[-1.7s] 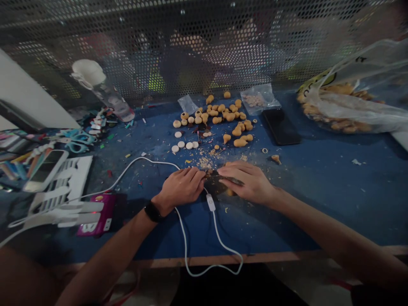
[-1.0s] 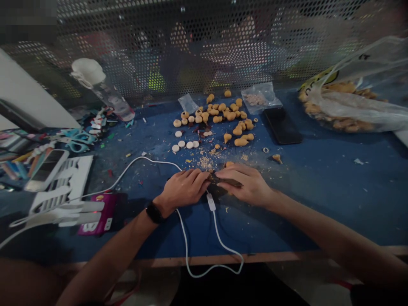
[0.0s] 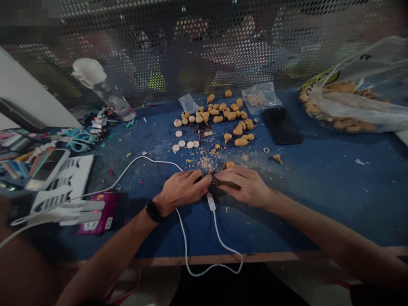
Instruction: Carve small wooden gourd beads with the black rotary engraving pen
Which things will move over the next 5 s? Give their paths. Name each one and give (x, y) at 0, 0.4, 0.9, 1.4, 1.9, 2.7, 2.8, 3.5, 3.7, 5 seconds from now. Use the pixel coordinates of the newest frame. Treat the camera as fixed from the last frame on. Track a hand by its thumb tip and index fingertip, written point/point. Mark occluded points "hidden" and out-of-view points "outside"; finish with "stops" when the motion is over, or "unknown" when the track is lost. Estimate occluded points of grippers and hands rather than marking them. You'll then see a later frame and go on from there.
black rotary engraving pen: (226, 183) (226, 183) (226, 183) (226, 184) (226, 185) (220, 188) (221, 188) (220, 189) (222, 186) (257, 155)
left hand: (205, 180)/(208, 179) (206, 180)/(208, 178) (207, 181)/(207, 179) (207, 182)/(206, 181) (206, 181)/(205, 184) (209, 187)/(209, 189) (209, 187)/(210, 190) (210, 186)/(210, 190) (208, 181)/(210, 183) (237, 197)/(235, 192)
right hand: (219, 184)/(213, 182) (218, 184)/(214, 182) (218, 184)/(213, 181) (218, 185)/(213, 182) (217, 188)/(212, 180) (221, 188)/(216, 191) (221, 188)/(216, 192) (220, 187)/(216, 192) (218, 188)/(211, 177) (256, 154)/(247, 150)

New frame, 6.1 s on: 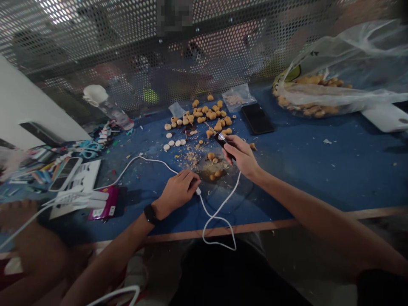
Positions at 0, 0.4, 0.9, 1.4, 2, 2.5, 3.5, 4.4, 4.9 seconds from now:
black rotary engraving pen: (226, 146) (227, 147) (226, 146) (235, 139) (290, 116) (357, 95) (247, 172) (241, 154) (238, 158)
white power cable with inline switch: (198, 190) (200, 188) (198, 188) (197, 187) (181, 198) (160, 184) (180, 188) (187, 198) (192, 186)
left hand: (196, 179)/(197, 182) (202, 176)/(201, 175) (192, 184)/(200, 183) (194, 187)/(196, 185) (178, 194)/(184, 195) (158, 183)/(163, 184) (180, 189)/(185, 188) (188, 195)/(189, 196) (188, 187)/(194, 183)
right hand: (221, 143)/(219, 142) (222, 143)/(219, 143) (221, 144)/(218, 142) (223, 141)/(223, 134) (277, 118)/(283, 115) (341, 101)/(351, 99) (232, 179)/(234, 181) (236, 158)/(232, 152) (235, 162)/(231, 156)

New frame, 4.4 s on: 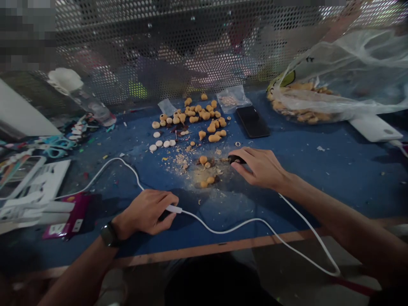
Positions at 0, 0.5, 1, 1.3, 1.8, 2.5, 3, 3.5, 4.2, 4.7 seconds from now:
black rotary engraving pen: (237, 159) (233, 164) (232, 164) (233, 163) (235, 162) (240, 162) (240, 163) (242, 167) (242, 172) (239, 176)
small tan wooden gourd: (207, 182) (207, 182) (207, 182) (207, 182) (207, 182) (207, 182) (203, 177) (199, 172) stops
white power cable with inline switch: (174, 209) (181, 194) (179, 203) (182, 202) (185, 202) (171, 222) stops
left hand: (175, 207)/(176, 207) (175, 196)/(183, 191) (173, 203)/(180, 205) (176, 202)/(181, 202) (179, 203)/(185, 204) (204, 191)/(203, 179) (200, 182)/(203, 178) (196, 177)/(197, 174) (199, 178)/(197, 171) (200, 179)/(198, 173)
right hand: (231, 163)/(227, 156) (229, 168)/(225, 161) (228, 167)/(222, 160) (228, 166)/(224, 160) (229, 166)/(227, 158) (235, 167)/(231, 159) (234, 168)/(231, 159) (233, 173)/(231, 160) (230, 180)/(231, 168) (230, 175)/(229, 171)

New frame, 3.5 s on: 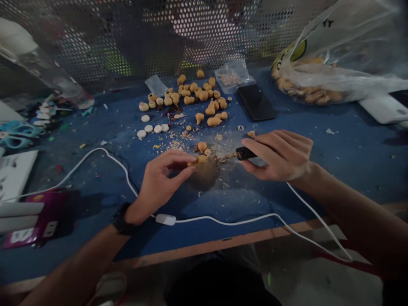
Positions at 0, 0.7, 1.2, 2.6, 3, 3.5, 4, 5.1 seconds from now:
black rotary engraving pen: (249, 153) (251, 159) (248, 163) (245, 163) (245, 162) (242, 165) stops
small tan wooden gourd: (198, 160) (199, 161) (200, 162) (201, 163) (202, 163) (203, 165) stops
left hand: (194, 166)/(196, 163) (199, 167)/(195, 159) (200, 168)/(196, 161) (201, 169)/(197, 163) (200, 169)/(198, 162) (201, 171)/(199, 163) (200, 173)/(203, 168) (199, 173)/(203, 168)
right hand: (237, 161)/(235, 145) (235, 169)/(237, 154) (237, 163)/(236, 158) (233, 173)/(234, 158) (232, 173)/(234, 159) (231, 176)/(231, 161) stops

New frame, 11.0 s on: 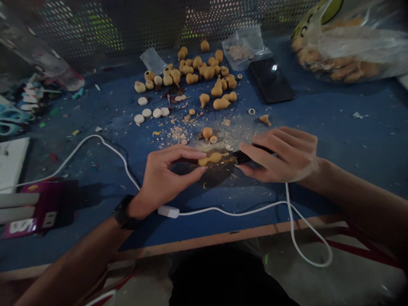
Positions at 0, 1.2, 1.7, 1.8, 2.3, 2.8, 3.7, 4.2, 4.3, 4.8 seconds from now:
right hand: (235, 166)/(238, 150) (236, 166)/(238, 151) (234, 165)/(237, 149) (235, 166)/(238, 149) (235, 166)/(238, 151) (235, 165)/(238, 150) (236, 167)/(237, 153) (236, 166)/(237, 153) (237, 167)/(238, 152) (234, 157)/(229, 145)

